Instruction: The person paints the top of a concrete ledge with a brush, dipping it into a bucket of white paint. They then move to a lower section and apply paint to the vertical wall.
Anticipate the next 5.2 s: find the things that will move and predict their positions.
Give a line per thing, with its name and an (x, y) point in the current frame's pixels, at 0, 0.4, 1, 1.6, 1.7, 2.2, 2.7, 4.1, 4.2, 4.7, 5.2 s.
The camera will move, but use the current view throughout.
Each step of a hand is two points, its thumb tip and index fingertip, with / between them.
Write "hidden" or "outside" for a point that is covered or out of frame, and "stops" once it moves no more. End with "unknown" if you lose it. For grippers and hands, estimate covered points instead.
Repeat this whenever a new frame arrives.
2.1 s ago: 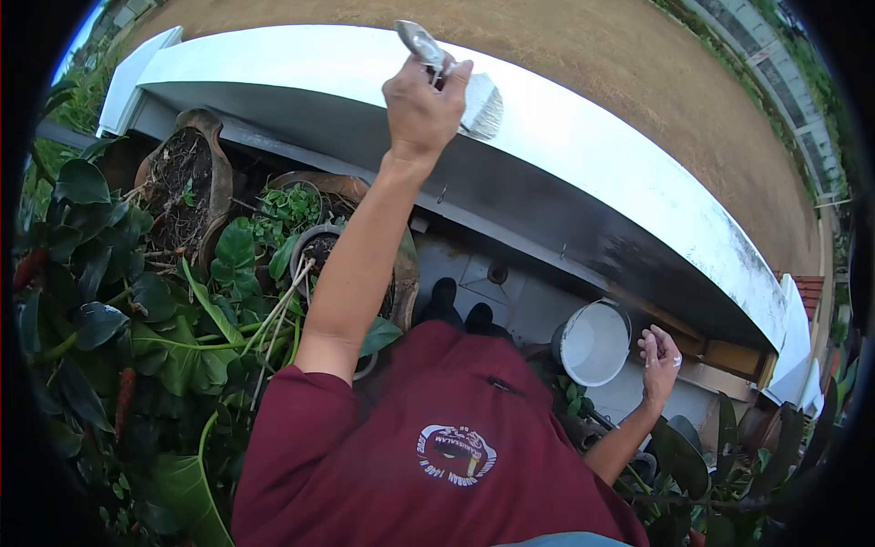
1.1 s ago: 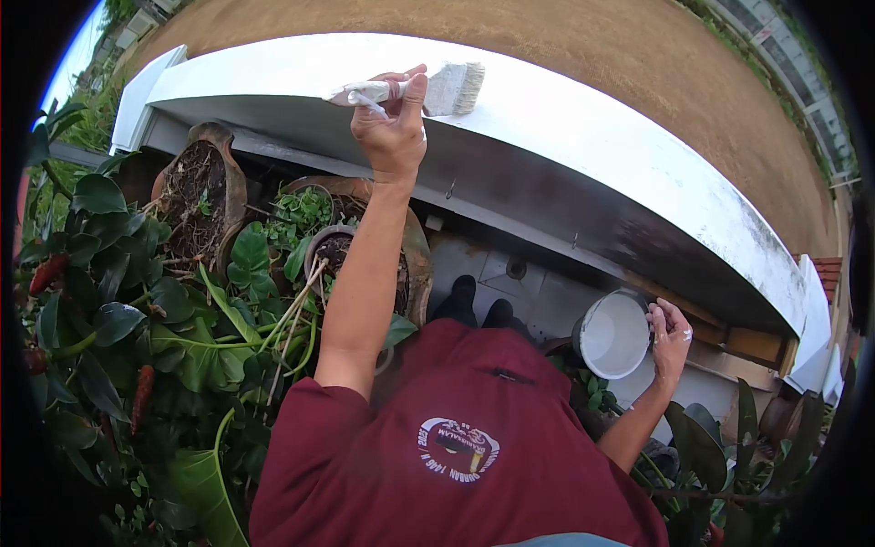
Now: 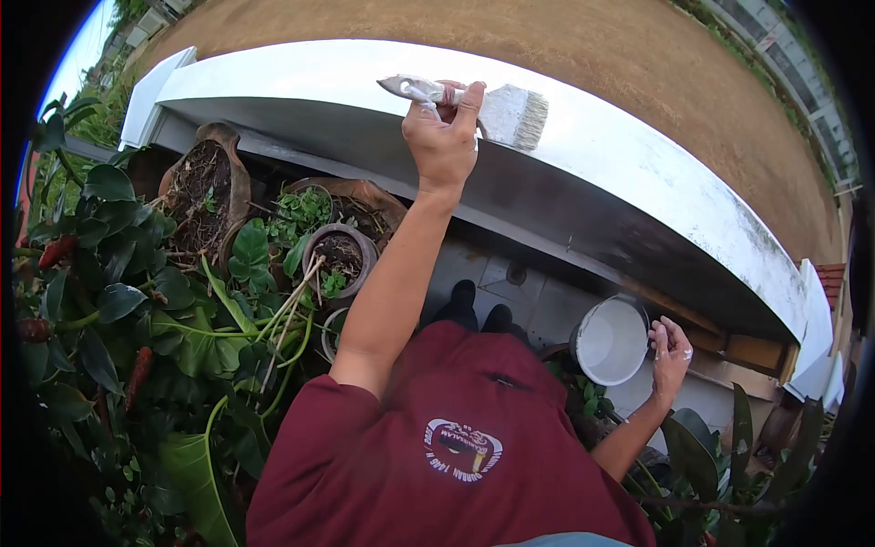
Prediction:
wide paintbrush with white-stained handle: (470, 104) (215, 98) (692, 171) (213, 70) (231, 62) (282, 35) (501, 121) (221, 121) (208, 116) (454, 45) (193, 71)
left hand: (475, 90)/(463, 90) (223, 81)/(209, 94) (703, 173)/(690, 163) (217, 57)/(206, 65) (240, 55)/(229, 57) (294, 24)/(290, 26) (517, 128)/(520, 109) (213, 117)/(213, 121) (206, 104)/(206, 108) (458, 25)/(447, 42) (203, 65)/(195, 70)
right hand: (661, 326)/(661, 318) (656, 323)/(656, 315) (667, 337)/(668, 328) (646, 304)/(646, 297) (646, 305)/(646, 299) (649, 298)/(651, 292) (650, 288)/(651, 281) (635, 274)/(634, 269) (635, 273)/(635, 268) (638, 264)/(638, 259) (647, 286)/(647, 281)

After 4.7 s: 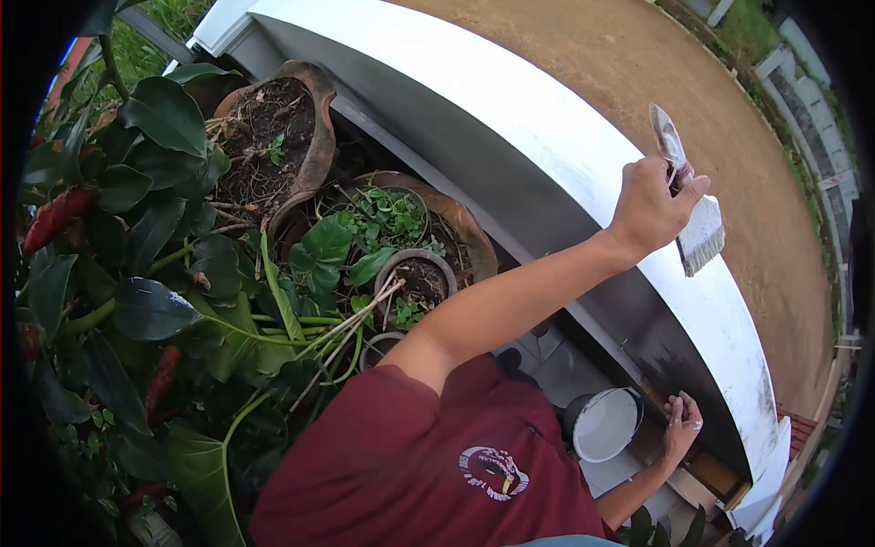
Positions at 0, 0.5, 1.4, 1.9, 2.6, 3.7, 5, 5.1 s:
wide paintbrush with white-stained handle: (686, 196) outside (603, 85) (729, 216) (772, 281) (776, 391) (761, 367) (762, 365)
left hand: (702, 183)/(680, 186) outside (606, 85)/(599, 83) (744, 216)/(728, 210) (766, 293)/(766, 285) (768, 402)/(769, 389) (773, 381)/(769, 370) (768, 385)/(773, 362)
right hand: (679, 398)/(679, 392) (676, 415)/(676, 409) (728, 384)/(730, 375) (712, 413)/(714, 405) (692, 422)/(692, 414) (690, 441)/(691, 435) (750, 363)/(751, 362) (747, 353)/(746, 350)

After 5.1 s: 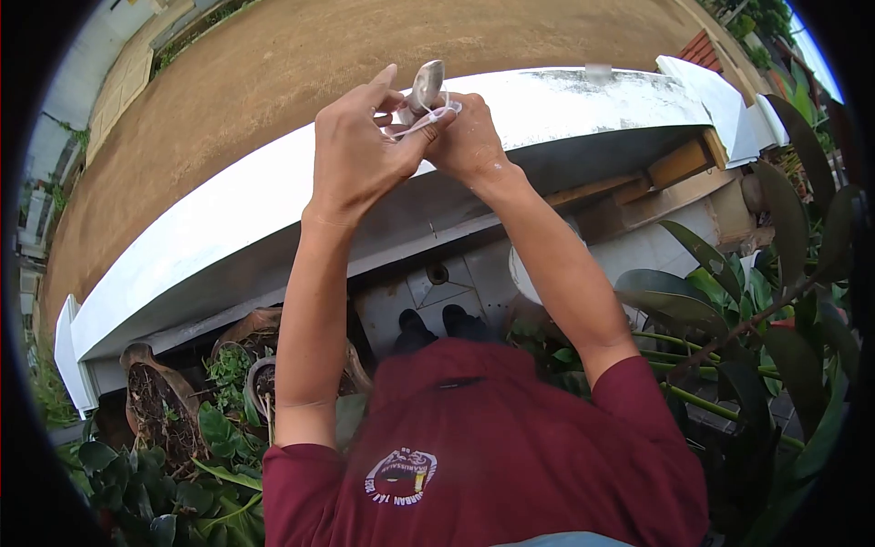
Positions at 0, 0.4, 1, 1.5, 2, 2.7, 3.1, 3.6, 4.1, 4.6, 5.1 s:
wide paintbrush with white-stained handle: (421, 104) (535, 75) (584, 81) (256, 125) (342, 109) (480, 65) (272, 198) (345, 191) (479, 231) (573, 260) (555, 268)
left hand: (427, 106)/(401, 92) (303, 294)/(307, 288) (327, 319)/(331, 315) (361, 308)/(362, 302) (335, 322)/(337, 318) (213, 298)/(212, 295) (209, 323)/(206, 316) (296, 313)/(297, 310) (365, 342)/(365, 338) (414, 361)/(411, 362) (437, 341)/(437, 339)
right hand: (404, 123)/(413, 119) (530, 81)/(533, 80) (561, 80)/(583, 77) (245, 139)/(261, 125) (347, 113)/(346, 114) (470, 76)/(482, 66) (263, 210)/(270, 201) (347, 190)/(347, 184) (464, 233)/(474, 216) (568, 252)/(573, 249) (553, 266)/(554, 263)

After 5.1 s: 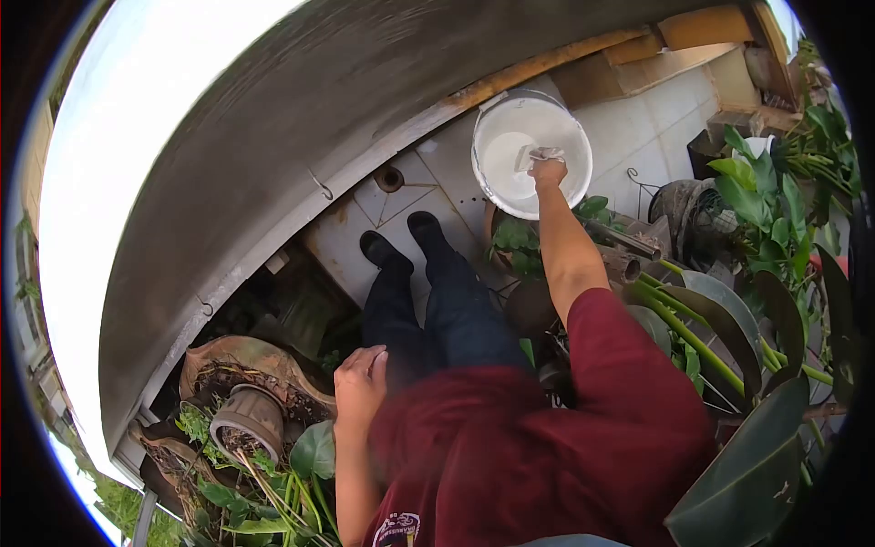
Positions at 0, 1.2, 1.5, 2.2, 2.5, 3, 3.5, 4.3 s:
wide paintbrush with white-stained handle: (540, 157) (598, 189) (633, 162) hidden hidden hidden hidden (57, 405)
left hand: (382, 355)/(383, 349) (379, 372)/(378, 364) (350, 389)/(350, 380) (291, 410)/(289, 400) (275, 410)/(273, 401) (255, 409)/(255, 401) stops
right hand: (537, 155)/(537, 150) (617, 193)/(602, 188) (649, 176)/(637, 167) unknown

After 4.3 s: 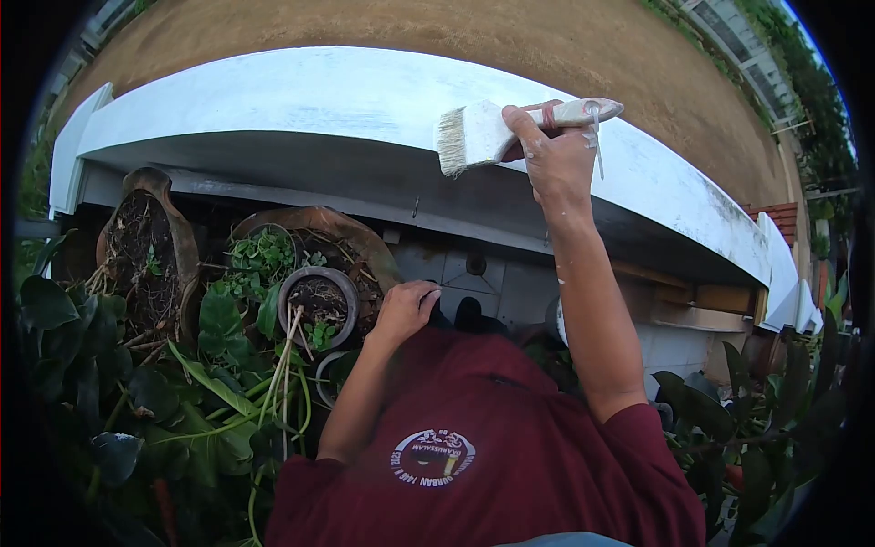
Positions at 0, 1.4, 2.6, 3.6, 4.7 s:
wide paintbrush with white-stained handle: (520, 126) (633, 159) (502, 101) (431, 77) (428, 56)
left hand: (435, 294)/(435, 288) (432, 297)/(431, 292) (417, 298)/(416, 293) (404, 293)/(404, 288) (372, 296)/(372, 292)
right hand: (510, 109)/(521, 115) (634, 142)/(636, 147) (491, 81)/(506, 90) (417, 67)/(430, 67) (416, 48)/(433, 52)

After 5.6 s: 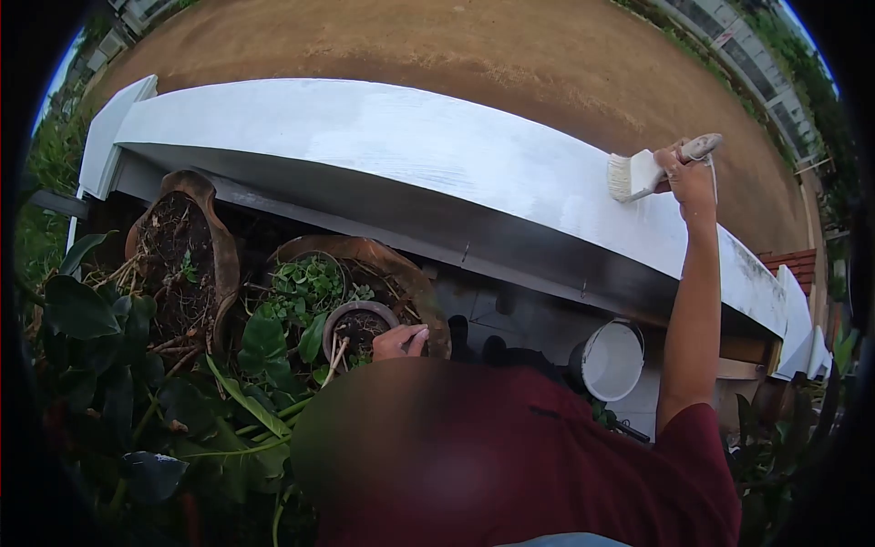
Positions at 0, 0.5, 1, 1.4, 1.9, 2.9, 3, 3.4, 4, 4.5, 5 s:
wide paintbrush with white-stained handle: (660, 165) (536, 97) (759, 261) (503, 161) (727, 250) (686, 266) (707, 264) (715, 263) (739, 276) (712, 266) (562, 185)
left hand: (424, 332)/(423, 328) (458, 321)/(457, 315) (457, 331)/(457, 325) (487, 335)/(486, 329) (480, 340)/(480, 335) (493, 351)/(492, 346) (486, 352)/(485, 347) (484, 352)/(483, 347) (475, 354)/(476, 349) (514, 353)/(514, 348) (523, 358)/(525, 354)
right hand: (657, 152)/(664, 158) (528, 109)/(535, 111) (753, 246)/(757, 249) (504, 169)/(522, 163) (722, 249)/(729, 242) (683, 250)/(684, 260) (702, 243)/(700, 252) (702, 246)/(706, 257) (739, 262)/(739, 268) (713, 255)/(712, 259) (559, 193)/(568, 187)

